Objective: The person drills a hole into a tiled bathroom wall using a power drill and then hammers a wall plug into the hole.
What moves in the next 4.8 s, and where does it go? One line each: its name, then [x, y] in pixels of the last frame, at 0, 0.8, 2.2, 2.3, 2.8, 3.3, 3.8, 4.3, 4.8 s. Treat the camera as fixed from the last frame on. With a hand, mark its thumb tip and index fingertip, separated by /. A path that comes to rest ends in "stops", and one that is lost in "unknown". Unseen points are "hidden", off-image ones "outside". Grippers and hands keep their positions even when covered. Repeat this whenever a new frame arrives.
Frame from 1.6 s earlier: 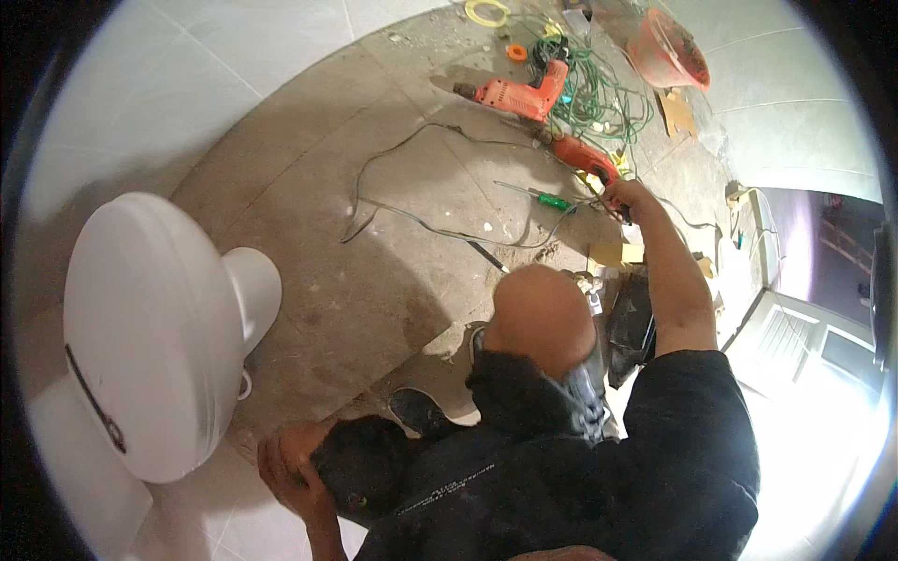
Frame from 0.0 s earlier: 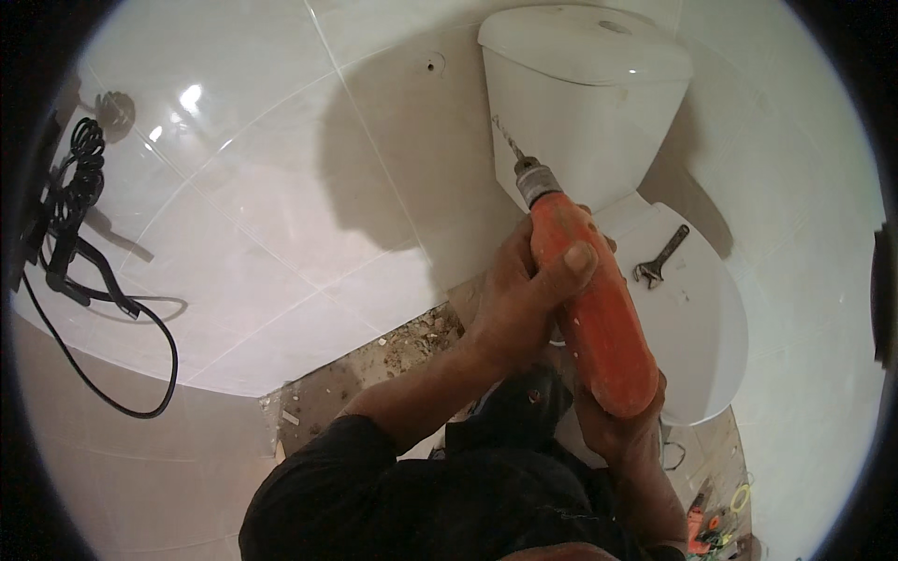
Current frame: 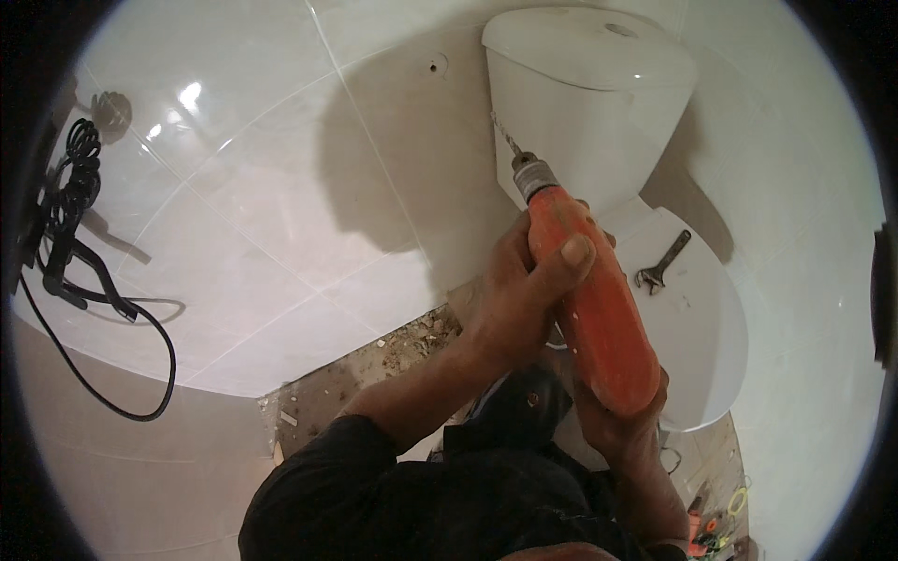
orange power drill with bit: [589, 285] [545, 159] [571, 150] [577, 154] [531, 191] [539, 188] [543, 186] [550, 171] [560, 162]
left hand: [578, 236]/[588, 220] [504, 102]/[526, 115] [499, 85]/[550, 93] [508, 86]/[551, 98] [490, 127]/[524, 133] [505, 121]/[532, 128] [503, 113]/[532, 121] [500, 104]/[535, 111] [505, 101]/[538, 108]
right hand: [572, 371]/[600, 330] [545, 250]/[578, 198] [613, 246]/[615, 206] [613, 250]/[617, 215] [529, 266]/[554, 226] [539, 266]/[558, 233] [539, 273]/[556, 236] [559, 253]/[571, 215] [566, 245]/[586, 199]

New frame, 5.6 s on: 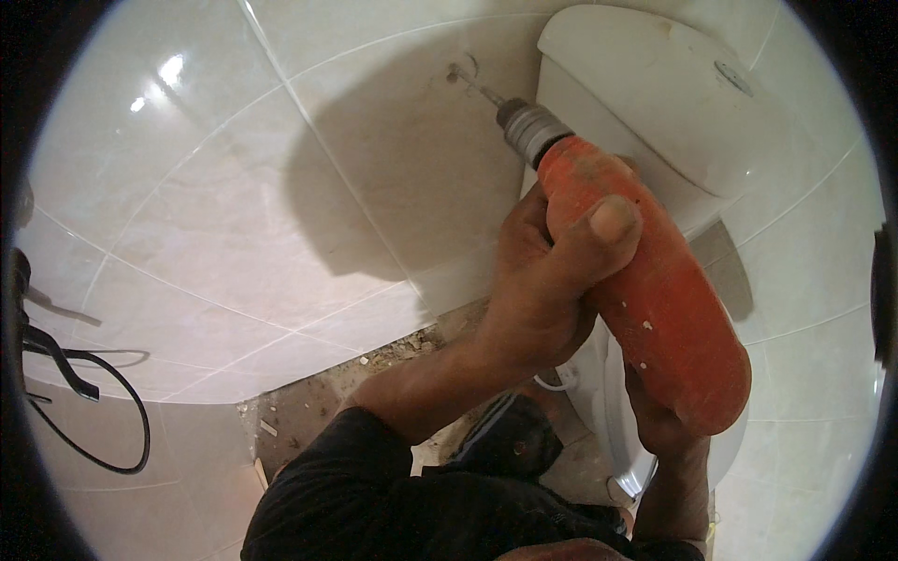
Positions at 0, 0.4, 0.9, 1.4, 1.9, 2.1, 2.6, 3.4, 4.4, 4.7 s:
orange power drill with bit: [643, 273] [642, 261] [646, 260] [614, 273] [621, 270] [631, 260] [638, 253] [593, 291] [612, 289] [636, 274]
left hand: [611, 199]/[630, 179] [626, 191]/[628, 182] [633, 174]/[624, 186] [607, 185]/[602, 199] [569, 188]/[610, 180] [573, 206]/[639, 203] [599, 201]/[636, 212] [575, 155]/[615, 184] [582, 163]/[630, 195] [582, 136]/[629, 180]
right hand: [630, 356]/[652, 308] [626, 357]/[642, 320] [611, 367]/[621, 332] [579, 376]/[584, 344] [606, 365]/[630, 320] [598, 364]/[647, 307] [610, 358]/[640, 311] [604, 371]/[636, 329] [629, 367]/[653, 320] [626, 383]/[661, 310]

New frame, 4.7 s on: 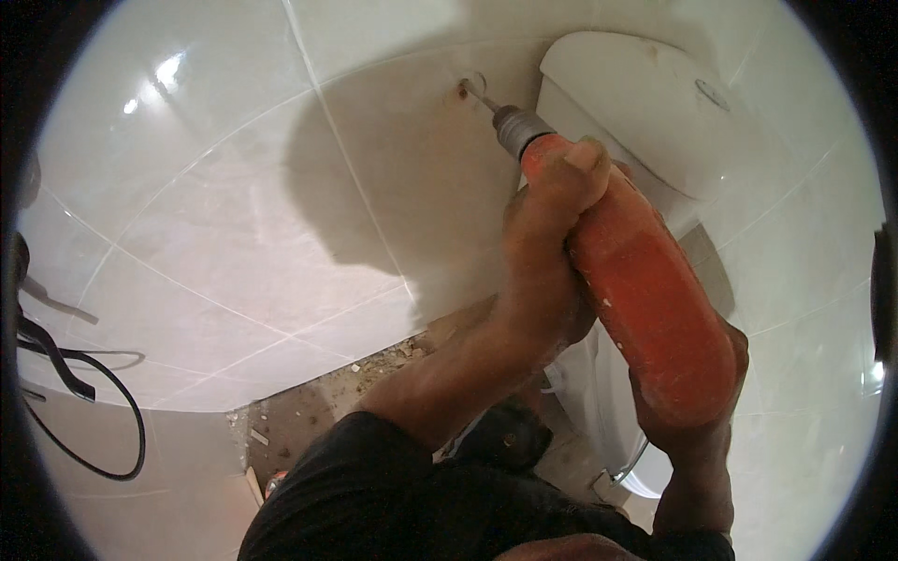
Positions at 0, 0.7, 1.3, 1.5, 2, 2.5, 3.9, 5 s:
orange power drill with bit: [631, 269] [635, 274] [639, 287] [713, 441] outside outside outside outside
wooden-handled hammer: hidden hidden hidden hidden outside hidden outside [587, 558]
left hand: [596, 150]/[630, 186] [603, 172]/[626, 200] [606, 156]/[646, 189] [708, 387]/[707, 351] [515, 492]/[511, 485] [521, 474]/[513, 462] [536, 464]/[529, 452] [447, 397]/[447, 390]
right hand: [625, 368]/[654, 300] [638, 370]/[681, 315] [624, 364]/[659, 316] [646, 473]/[682, 443] outside outside outside outside

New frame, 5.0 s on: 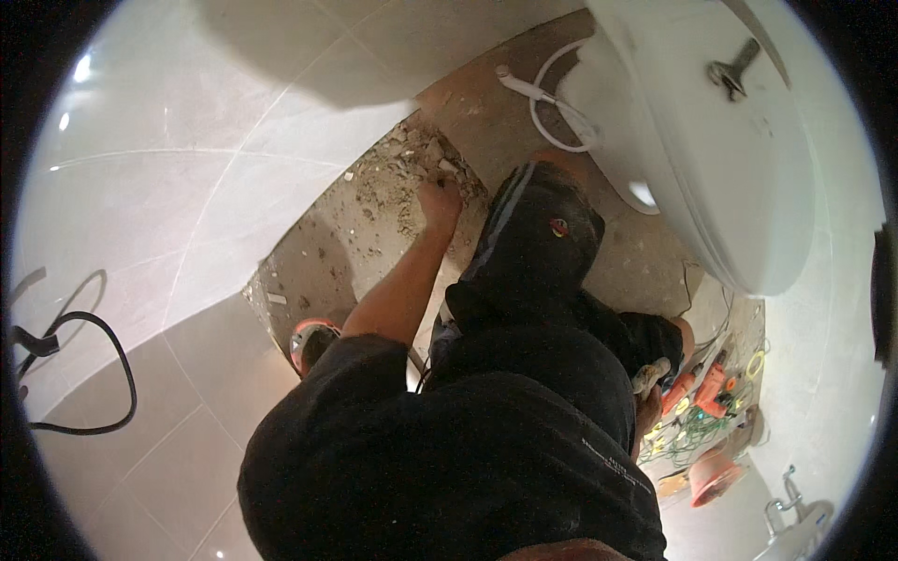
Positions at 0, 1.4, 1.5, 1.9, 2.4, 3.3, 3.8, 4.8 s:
wooden-handled hammer: [648, 380] [629, 364] [625, 368] [611, 367] [626, 364] [599, 334] [673, 388] [599, 162]
left hand: [458, 179]/[456, 172] [453, 169]/[456, 175] [509, 142]/[504, 145] [750, 291]/[739, 280] [658, 417]/[641, 412] [631, 382]/[625, 377] [662, 420]/[676, 401] [372, 60]/[384, 41]
right hand: [632, 384]/[645, 387] [626, 377]/[634, 379] [623, 380]/[632, 380] [618, 398]/[627, 399] [618, 420]/[619, 418] [578, 438]/[574, 435] [644, 421]/[650, 417] [600, 234]/[622, 185]

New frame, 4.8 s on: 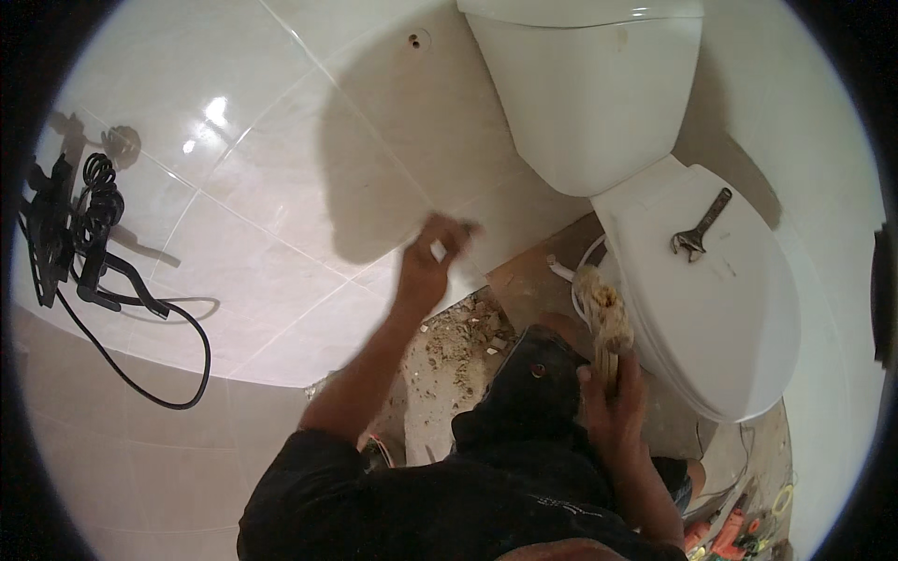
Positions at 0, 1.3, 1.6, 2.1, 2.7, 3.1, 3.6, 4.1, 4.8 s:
wooden-handled hammer: [608, 327] [553, 83] [565, 88] [529, 77] [608, 156] [562, 120] [522, 68] [593, 363] outside
small metal nail: [470, 229] [455, 36] [453, 41] [460, 39] [423, 32] [452, 45] [455, 33] [433, 83] [625, 402]
left hand: [461, 243]/[469, 232] [428, 36]/[444, 28] [430, 43]/[446, 34] [427, 41]/[444, 35] [422, 17]/[432, 18] [422, 42]/[447, 42] [423, 27]/[435, 33] [418, 97]/[422, 87] [619, 403]/[626, 395]
right hand: [585, 370]/[605, 336] [511, 99]/[505, 112] [512, 108]/[505, 125] [513, 110]/[516, 130] [588, 184]/[562, 188] [535, 148]/[520, 159] [512, 105]/[510, 129] [595, 382]/[604, 383] outside

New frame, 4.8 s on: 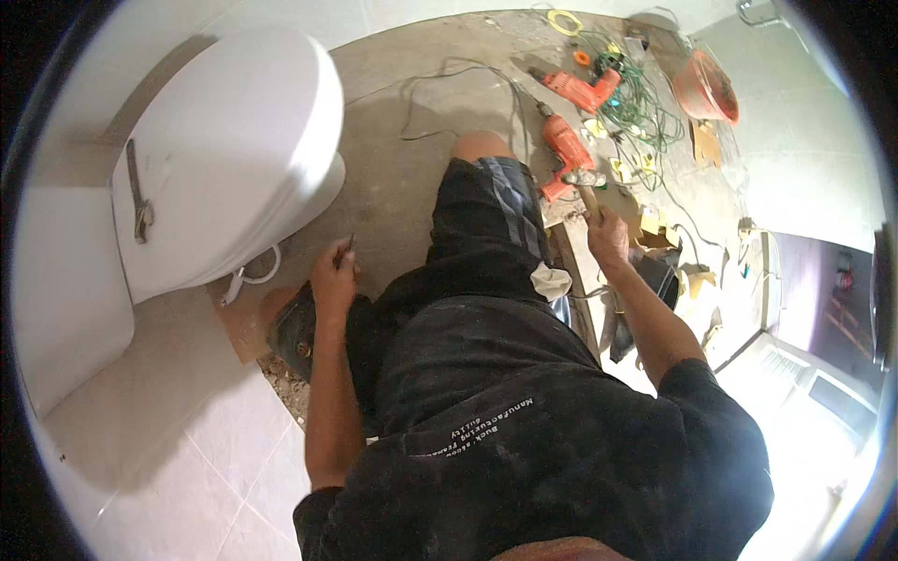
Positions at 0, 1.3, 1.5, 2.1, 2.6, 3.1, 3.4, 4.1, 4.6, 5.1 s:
orange power drill with bit: [565, 144] [592, 127] [645, 82] [102, 416] [77, 403] [65, 414] [61, 426] [57, 425] [72, 415] [95, 406]
small metal nail: [348, 245] [346, 306] hidden hidden hidden hidden hidden hidden hidden hidden
left hand: [346, 256]/[343, 243] [355, 302]/[353, 291] [348, 272]/[347, 255] [90, 492]/[80, 422] [69, 470]/[61, 411] unknown
right hand: [587, 210]/[597, 212] [589, 89]/[587, 81] [642, 89]/[632, 66] [154, 421]/[123, 403] [112, 411]/[90, 394] [106, 372]/[86, 358] [106, 408]/[95, 393] [116, 379]/[101, 354] [118, 387]/[97, 375] [142, 377]/[120, 370]

